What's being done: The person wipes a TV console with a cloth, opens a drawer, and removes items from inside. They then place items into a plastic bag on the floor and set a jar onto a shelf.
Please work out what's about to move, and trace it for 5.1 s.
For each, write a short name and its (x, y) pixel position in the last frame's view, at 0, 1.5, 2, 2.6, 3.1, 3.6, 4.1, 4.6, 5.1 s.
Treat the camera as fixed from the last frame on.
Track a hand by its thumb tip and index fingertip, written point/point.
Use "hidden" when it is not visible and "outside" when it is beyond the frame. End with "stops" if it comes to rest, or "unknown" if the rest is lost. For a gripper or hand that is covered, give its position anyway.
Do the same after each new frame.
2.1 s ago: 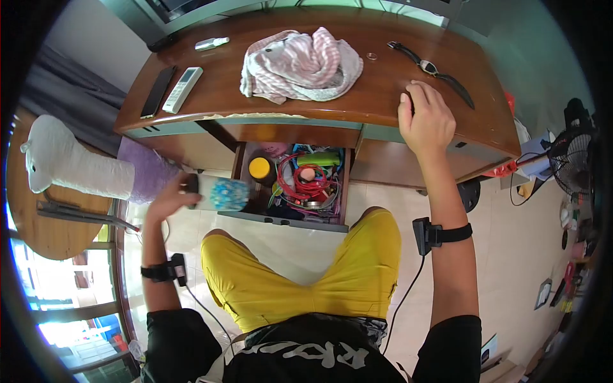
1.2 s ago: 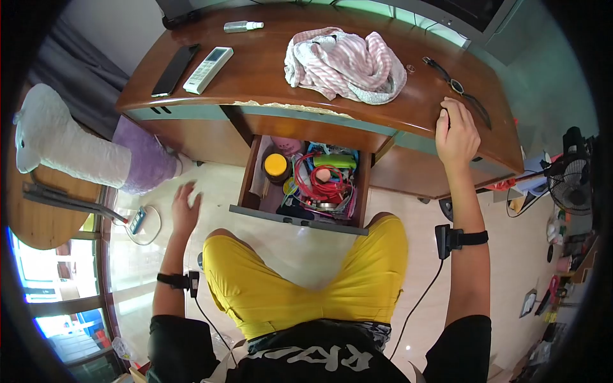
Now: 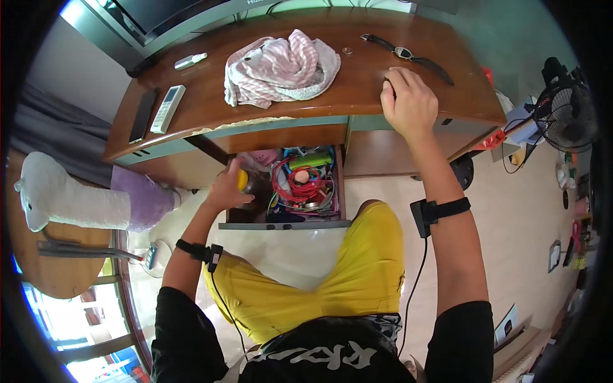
dark jar with yellow lid: (249, 181) (208, 258) hidden hidden hidden (201, 264) stops
pink container: (262, 158) (262, 158) (262, 158) (272, 157) (267, 158) (187, 211) (221, 305) (217, 304) (209, 302)
left hand: (251, 194)/(243, 158) (220, 257)/(201, 247) (249, 193)/(249, 169) (262, 155)/(267, 141) (261, 157)/(263, 144) (183, 222)/(176, 203) (221, 301)/(209, 301) (229, 297)/(218, 290) (202, 219)/(206, 212)

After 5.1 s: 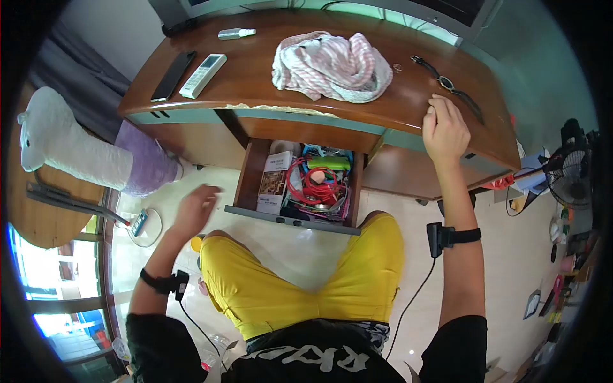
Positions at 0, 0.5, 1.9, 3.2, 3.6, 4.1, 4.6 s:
white pump tube with clear cap: hidden hidden (279, 171) (271, 198) (247, 156) (231, 164) (240, 168)
thin green hoop: hidden hidden (250, 186) (288, 169) (269, 189) hidden hidden
left hand: (214, 197)/(219, 191) (295, 185)/(307, 176) (256, 142)/(278, 136) (294, 172)/(315, 128) (267, 155)/(238, 127) (184, 144)/(205, 137) (204, 161)/(225, 120)

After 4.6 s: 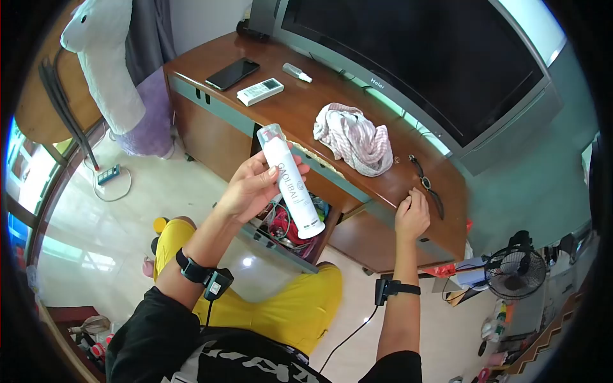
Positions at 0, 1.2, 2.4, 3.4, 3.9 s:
white pump tube with clear cap: (291, 181) (280, 180) (283, 234) (282, 228) (261, 198)
left hand: (277, 164)/(291, 143) (262, 162)/(285, 135) (296, 203)/(310, 219) (291, 196)/(305, 213) (247, 170)/(265, 171)

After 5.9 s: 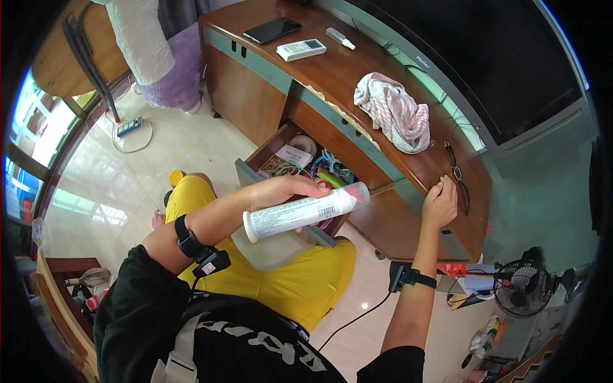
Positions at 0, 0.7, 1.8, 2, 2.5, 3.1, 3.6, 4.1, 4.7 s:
white pump tube with clear cap: (305, 212) (305, 213) (305, 211) (293, 195) (227, 82) (357, 51) stops
thin green hoop: (286, 173) (286, 173) (286, 173) (286, 173) (286, 173) (286, 173) (286, 173) (308, 161) (314, 186)
coiled red cord: (325, 200) (325, 200) (325, 200) (325, 200) (325, 200) (325, 200) (325, 200) (328, 196) (314, 171)
left hand: (323, 187)/(332, 206) (321, 187)/(331, 208) (322, 187)/(339, 191) (307, 176)/(318, 176) (224, 89)/(233, 58) (360, 48)/(359, 37) (325, 181)/(343, 171) (306, 197)/(327, 199) (296, 162)/(313, 165)

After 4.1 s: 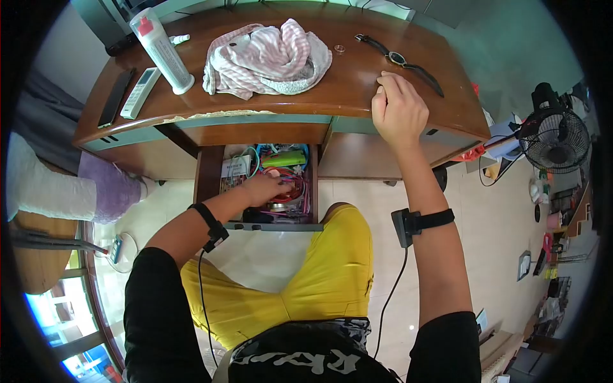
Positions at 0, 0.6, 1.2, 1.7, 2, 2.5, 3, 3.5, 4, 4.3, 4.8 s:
wooden drawer with gray front: (257, 190) (257, 190) (257, 190) (257, 190) (257, 190) (257, 192) (255, 180) (256, 164) (252, 151) stops
thin green hoop: (245, 164) (268, 182) (253, 174) (265, 177) (262, 170) (255, 175) (255, 175) hidden hidden hidden hidden
coiled red cord: (283, 184) (247, 177) (235, 172) (238, 160) (238, 160) (238, 160) (238, 160) (238, 160) hidden hidden hidden
left hand: (268, 198)/(287, 185) (234, 175)/(250, 165) (232, 173)/(234, 158) (246, 194)/(243, 181) (242, 204)/(247, 182) (243, 230)/(248, 214) (243, 209)/(247, 194) (249, 190)/(251, 178) (252, 172)/(252, 151) (237, 167)/(233, 155) (159, 157)/(139, 155)

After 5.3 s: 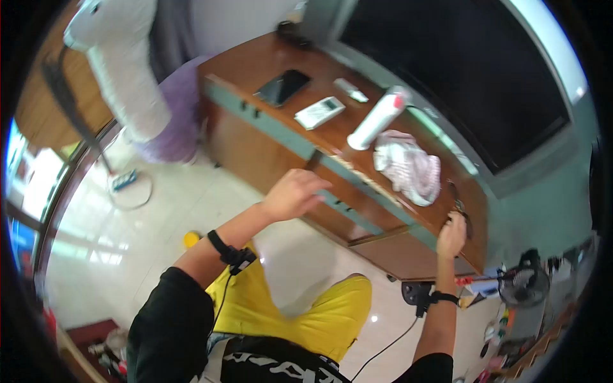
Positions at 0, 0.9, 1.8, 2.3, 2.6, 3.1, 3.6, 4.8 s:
clear jar with black lid and blue contents: hidden (192, 263) (192, 263) (191, 265) (196, 289) (198, 358) (181, 381) hidden
dark jar with yellow lid: (193, 239) (193, 239) (193, 239) (193, 239) (193, 239) (193, 239) (192, 242) outside
pink container: hidden hidden (191, 306) (213, 359) (211, 372) (201, 370) (190, 368) hidden
left hand: (315, 195)/(323, 182) (193, 284)/(175, 257) (193, 306)/(180, 287) (217, 360)/(195, 348) (216, 371)/(194, 362) (204, 358)/(176, 351) (184, 371)/(163, 373) unknown
right hand: (450, 222)/(452, 214) (450, 221)/(450, 212) (338, 233)/(335, 221) (201, 274)/(179, 264) (198, 294)/(180, 286) (206, 360)/(184, 369) (190, 266)/(184, 235) unknown

